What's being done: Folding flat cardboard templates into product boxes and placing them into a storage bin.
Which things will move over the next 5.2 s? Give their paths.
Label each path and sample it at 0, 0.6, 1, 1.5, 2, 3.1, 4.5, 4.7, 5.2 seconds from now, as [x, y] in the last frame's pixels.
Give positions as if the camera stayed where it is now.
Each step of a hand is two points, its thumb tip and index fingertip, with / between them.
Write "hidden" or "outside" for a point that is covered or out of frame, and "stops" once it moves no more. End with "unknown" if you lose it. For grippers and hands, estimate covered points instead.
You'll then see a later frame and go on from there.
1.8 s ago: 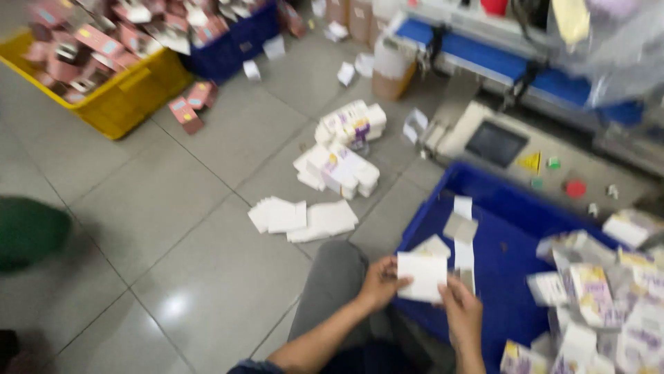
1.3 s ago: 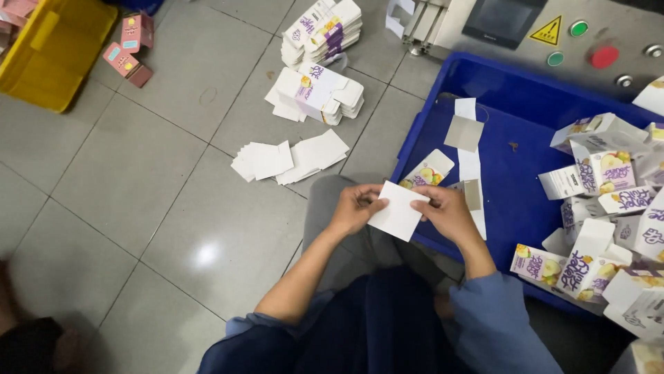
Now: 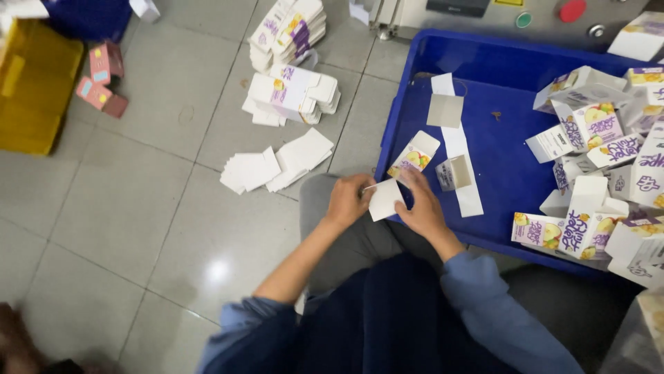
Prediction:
white cardboard insert: [385, 199] [381, 201] [379, 207] [378, 211] [384, 196] [449, 178] [484, 221] [456, 236] hidden
purple and white fruit-print box: [453, 173] [453, 173] [453, 173] [453, 173] [453, 173] hidden [433, 196] [420, 217] [410, 267]
left hand: [372, 191]/[371, 185] [372, 195]/[377, 174] [374, 195]/[371, 200] [350, 210]/[372, 205] [371, 197]/[368, 190] [319, 154]/[305, 151] [439, 228]/[437, 174] [417, 256]/[435, 193] [373, 292]/[437, 235]
right hand: [396, 204]/[398, 179] [385, 186]/[379, 179] [386, 194]/[387, 196] [402, 208]/[383, 203] [397, 195]/[407, 180] [465, 181]/[471, 164] [489, 245]/[511, 226] [480, 262]/[466, 237] [424, 301]/[424, 263]

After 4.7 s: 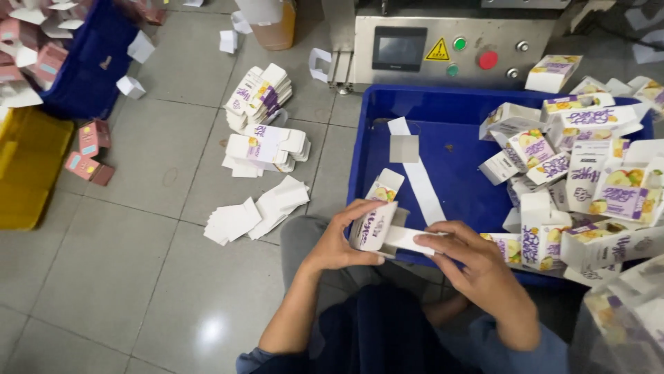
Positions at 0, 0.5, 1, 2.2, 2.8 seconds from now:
purple and white fruit-print box: [377, 228] [367, 264] [352, 239] [380, 254] [351, 260]
left hand: [381, 264]/[386, 206] [343, 297]/[388, 236] [345, 276]/[368, 214] [384, 292]/[376, 233] [369, 280]/[344, 245]
right hand: [436, 261]/[417, 239] [386, 295]/[379, 259] [375, 274]/[361, 249] [407, 258]/[406, 250] [404, 191]/[402, 185]

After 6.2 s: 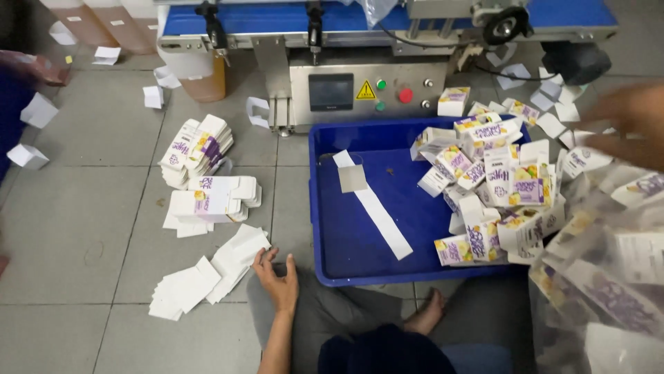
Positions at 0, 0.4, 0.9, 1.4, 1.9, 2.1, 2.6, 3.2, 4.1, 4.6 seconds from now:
purple and white fruit-print box: [453, 101] [453, 101] [454, 92] [434, 144] [369, 247] stops
purple and white fruit-print box: [433, 142] [433, 142] [433, 142] [433, 142] [433, 142] [428, 144] [374, 217] [366, 213] stops
left hand: [291, 259]/[279, 251] [288, 264]/[280, 258] [287, 269]/[284, 266] [285, 253]/[284, 253] [282, 255]/[281, 254] [283, 249]/[281, 248] [288, 245]/[286, 241] [260, 259]/[237, 228] [379, 230]/[360, 212] [363, 232]/[354, 224]
right hand: [597, 146]/[584, 130] [453, 111]/[467, 100] [452, 92]/[475, 98] [450, 176]/[454, 174] [412, 175]/[414, 166] [443, 154]/[439, 137] [383, 219]/[381, 209] [387, 222]/[395, 202] [380, 217]/[381, 210] [379, 225]/[387, 204]

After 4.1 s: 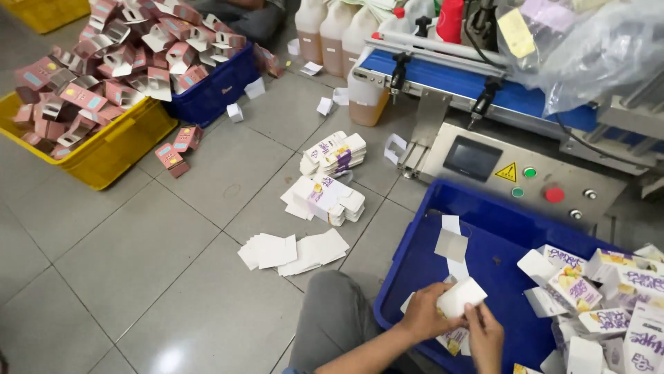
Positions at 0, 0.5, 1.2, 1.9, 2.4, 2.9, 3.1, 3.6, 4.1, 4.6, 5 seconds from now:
purple and white fruit-print box: [448, 335] [448, 335] [448, 335] [448, 335] [443, 334] [442, 337] [447, 345] [456, 354] [443, 344] [457, 318] [449, 318]
white cardboard insert: [461, 297] [457, 311] [526, 328] [474, 330] [517, 334] [517, 345] [507, 352] [482, 355] [476, 355] [537, 358] [485, 339]
left hand: [462, 321]/[451, 290] [442, 311]/[438, 298] [456, 271]/[451, 249] [454, 311]/[465, 321] [462, 340]/[439, 311] [429, 339]/[419, 312] [429, 341]/[432, 318] [460, 340]/[447, 314] [453, 342]/[436, 328] [454, 336]/[444, 297] [458, 337]/[447, 302]
right hand: [469, 309]/[474, 303] [464, 317]/[484, 301] [532, 344]/[538, 339] [483, 338]/[485, 321] [517, 337]/[537, 335] [508, 346]/[534, 343] [499, 351]/[524, 347] [476, 368]/[491, 345] [470, 371]/[480, 342] [529, 361]/[558, 362] [469, 342]/[496, 333]

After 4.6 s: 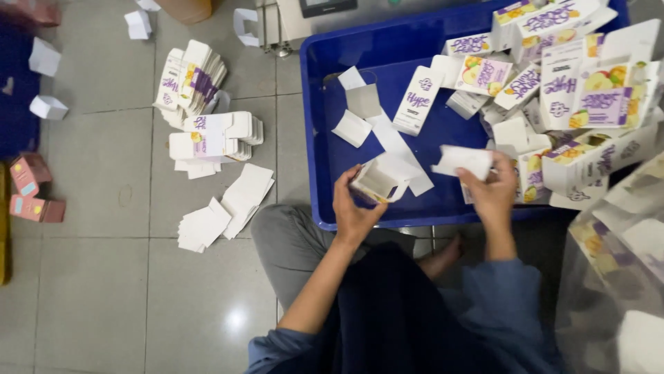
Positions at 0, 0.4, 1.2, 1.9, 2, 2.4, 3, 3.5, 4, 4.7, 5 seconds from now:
purple and white fruit-print box: [379, 181] [368, 188] [342, 201] [342, 201] [340, 202] [332, 196] [363, 185] [364, 176] [360, 175] [350, 190] [350, 190]
purple and white fruit-print box: [417, 101] [417, 101] [417, 101] [417, 101] [417, 101] [417, 101] [417, 101] [417, 101] [417, 101] [432, 95] [317, 185]
white cardboard insert: [464, 162] [395, 199] [340, 207] hidden hidden hidden hidden hidden hidden hidden hidden
left hand: [384, 197]/[356, 172] [385, 198]/[356, 179] [363, 202]/[323, 188] [359, 200]/[327, 191] [357, 200]/[326, 191] [365, 199]/[340, 190] [364, 207]/[346, 172] [359, 195]/[353, 180] [365, 198]/[348, 171] [333, 211]/[326, 204] [338, 202]/[308, 168]
right hand: [458, 170]/[482, 154] [384, 209]/[401, 188] [341, 217]/[354, 193] [352, 208]/[338, 190] [348, 211]/[336, 189] [345, 229]/[348, 181] [371, 196]/[373, 171] [361, 192]/[359, 184] [361, 192]/[364, 187] [412, 114]/[456, 95] [332, 210]/[318, 160]

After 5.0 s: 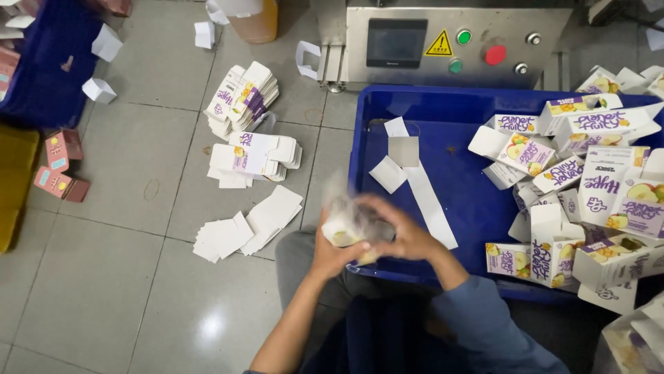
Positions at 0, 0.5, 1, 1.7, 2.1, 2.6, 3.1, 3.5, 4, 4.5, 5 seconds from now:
purple and white fruit-print box: [353, 225] [312, 245] [305, 245] [337, 249] [334, 246] [342, 247] [356, 251] [346, 245] [340, 250] [420, 202] [413, 219]
white cardboard insert: [388, 173] [385, 171] [398, 168] [370, 212] [387, 204] [385, 283] hidden hidden hidden hidden hidden
left hand: [372, 247]/[346, 206] [331, 260]/[301, 234] [326, 255]/[293, 229] [324, 270]/[345, 242] [344, 271]/[336, 244] [355, 252]/[315, 238] [369, 263]/[332, 244] [353, 247]/[322, 241] [347, 248]/[313, 248] [366, 262]/[322, 232] [329, 232]/[332, 222]
right hand: [365, 254]/[359, 202] [397, 173]/[404, 163] [411, 169]/[414, 167] [393, 225]/[379, 209] [402, 219]/[401, 198] [413, 307]/[409, 271] [367, 279]/[362, 253] [354, 265]/[347, 244] [337, 269]/[341, 279] [414, 215]/[423, 198] [423, 194]/[421, 188]

